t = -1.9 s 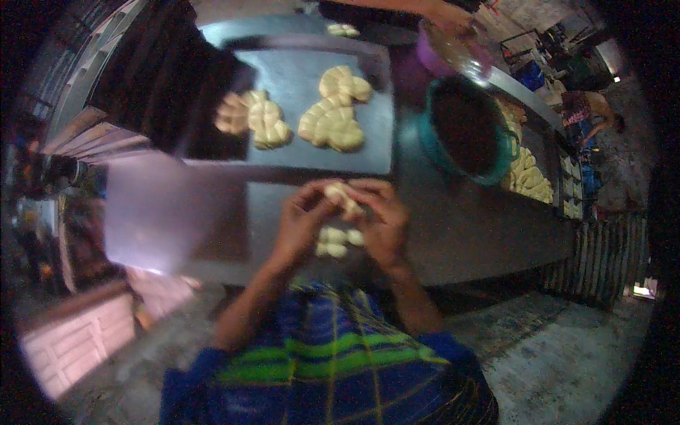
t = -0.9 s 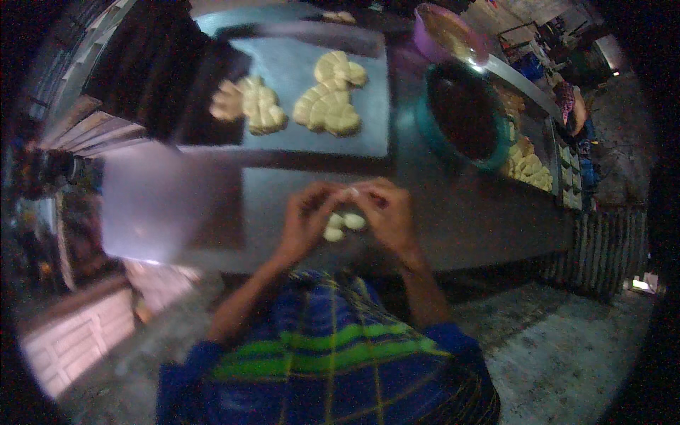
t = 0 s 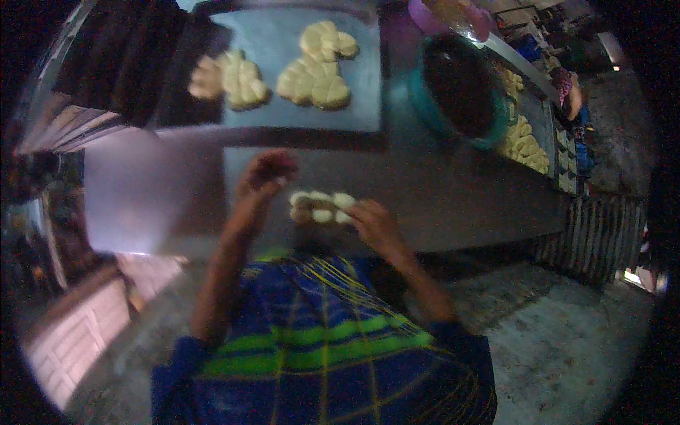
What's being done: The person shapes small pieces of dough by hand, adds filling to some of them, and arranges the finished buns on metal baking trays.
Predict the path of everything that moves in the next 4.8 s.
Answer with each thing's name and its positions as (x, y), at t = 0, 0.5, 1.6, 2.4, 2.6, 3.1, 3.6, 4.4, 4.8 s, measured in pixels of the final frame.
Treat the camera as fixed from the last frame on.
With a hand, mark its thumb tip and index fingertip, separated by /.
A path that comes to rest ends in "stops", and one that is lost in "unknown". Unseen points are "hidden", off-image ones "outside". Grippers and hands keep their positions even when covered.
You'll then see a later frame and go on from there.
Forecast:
pale dough piece for a filled bun: (286, 87) (286, 87) (288, 136) (424, 142) (459, 106) (443, 126) (365, 137) (341, 170) (320, 170)
left hand: (285, 182)/(285, 153) (269, 189)/(270, 176) (234, 163)/(234, 152) (340, 186)/(346, 163) (284, 170)/(289, 167) (266, 191)/(269, 188) (331, 148)/(352, 153) (330, 174)/(331, 163) (309, 157)/(319, 156)
right hand: (352, 221)/(348, 209) (353, 190)/(350, 176) (291, 137)/(289, 127) (434, 151)/(436, 139) (457, 112)/(454, 103) (443, 126)/(435, 121) (375, 149)/(377, 109) (352, 174)/(350, 153) (339, 181)/(329, 152)

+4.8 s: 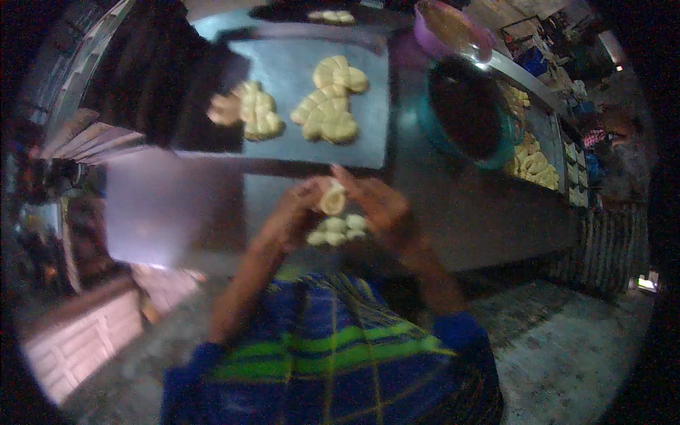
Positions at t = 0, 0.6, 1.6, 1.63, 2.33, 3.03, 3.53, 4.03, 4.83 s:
pale dough piece for a filled bun: (334, 198) (337, 189) (337, 195) (337, 197) (350, 201) (375, 231) stops
pale dough piece for a filled bun: (301, 115) (301, 115) (301, 115) (301, 115) (301, 115) (301, 115) (296, 112) (295, 111) (435, 171)
left hand: (324, 185)/(334, 183) (335, 194)/(337, 178) (332, 199)/(337, 191) (332, 200)/(337, 192) (348, 201)/(341, 182) (306, 187)/(307, 167) (270, 187)/(268, 176) (252, 182)/(253, 173) (367, 197)/(376, 183)
right hand: (351, 208)/(341, 182) (345, 195)/(349, 185) (346, 207)/(345, 195) (346, 206)/(346, 194) (354, 205)/(361, 198) (379, 234)/(379, 220) (302, 122)/(300, 115) (300, 127)/(299, 116) (421, 185)/(422, 170)

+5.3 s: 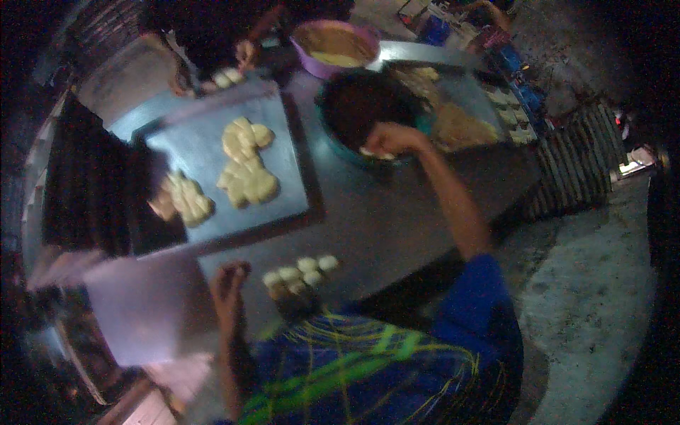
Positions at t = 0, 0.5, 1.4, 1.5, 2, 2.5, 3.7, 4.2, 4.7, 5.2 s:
pale dough piece for a filled bun: (377, 153) (334, 188) (267, 242) (275, 256) (262, 263) (259, 252) (297, 265) (333, 277) hidden hidden
cluster of small dough buns: (293, 276) (293, 276) (293, 276) (293, 276) (293, 276) (293, 276) (293, 276) (293, 276) (299, 275) (313, 267)
left hand: (241, 270)/(244, 267) (279, 257)/(290, 251) (276, 245)/(271, 235) (277, 256)/(276, 247) (256, 247)/(270, 243) (264, 250)/(267, 236) (311, 259)/(296, 231) (310, 274)/(314, 250) (311, 281)/(307, 254) (301, 277)/(302, 259)
right hand: (376, 154)/(369, 153) (346, 191)/(327, 167) (303, 254)/(287, 247) (301, 256)/(289, 242) (286, 267)/(272, 248) (281, 250)/(281, 240) (317, 257)/(318, 243) (339, 277)/(333, 272) (329, 284)/(313, 251) (315, 281)/(308, 259)

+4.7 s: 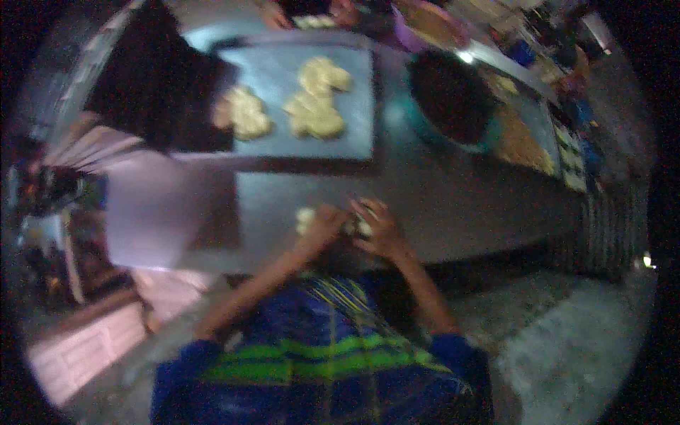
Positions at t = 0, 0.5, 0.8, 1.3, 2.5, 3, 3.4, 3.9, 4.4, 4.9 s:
cluster of small dough buns: (334, 223) (347, 222) (357, 223) (169, 169) (59, 121) (59, 121) hidden hidden hidden hidden
small raw dough chunk: hidden hidden hidden hidden hidden hidden hidden hidden (327, 66) (349, 117)
left hand: (341, 235)/(348, 207) (331, 229)/(340, 212) (340, 228)/(348, 212) (193, 187)/(211, 174) (44, 136)/(40, 132) (208, 192)/(211, 187) (296, 103)/(286, 98) (311, 110)/(304, 104) (304, 84)/(303, 76) (277, 111)/(278, 103)
right hand: (357, 243)/(356, 204) (346, 235)/(349, 211) (363, 231)/(363, 210) (198, 179)/(201, 158) (57, 91)/(54, 85) (361, 125)/(361, 120) (322, 93)/(323, 88) (317, 104)/(323, 96) (328, 66)/(329, 60) (341, 128)/(338, 104)

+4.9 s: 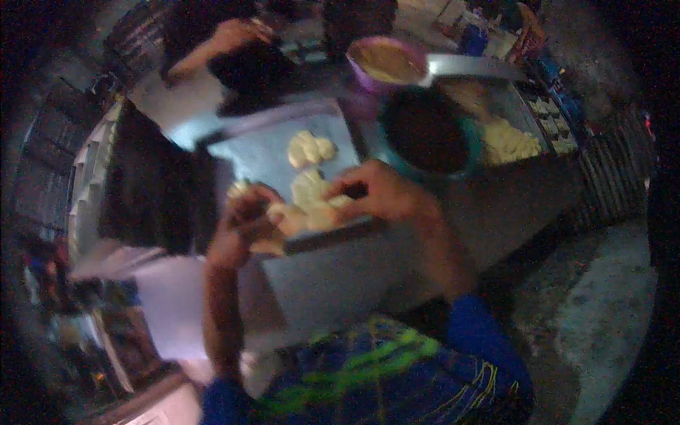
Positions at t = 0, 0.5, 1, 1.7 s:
small raw dough chunk: (340, 206) (409, 235) stops
small raw dough chunk: (319, 216) (341, 266) (444, 223) hidden
small raw dough chunk: (295, 220) (333, 276) (360, 268) (422, 207)
small raw dough chunk: (277, 215) (326, 297) (349, 291) (337, 295)
left hand: (276, 216)/(273, 206) (335, 281)/(330, 255) (352, 286)/(354, 240) (333, 282)/(344, 261)
right hand: (336, 213)/(327, 189) (419, 240)/(419, 230) (444, 241)/(446, 216) (428, 224)/(425, 210)

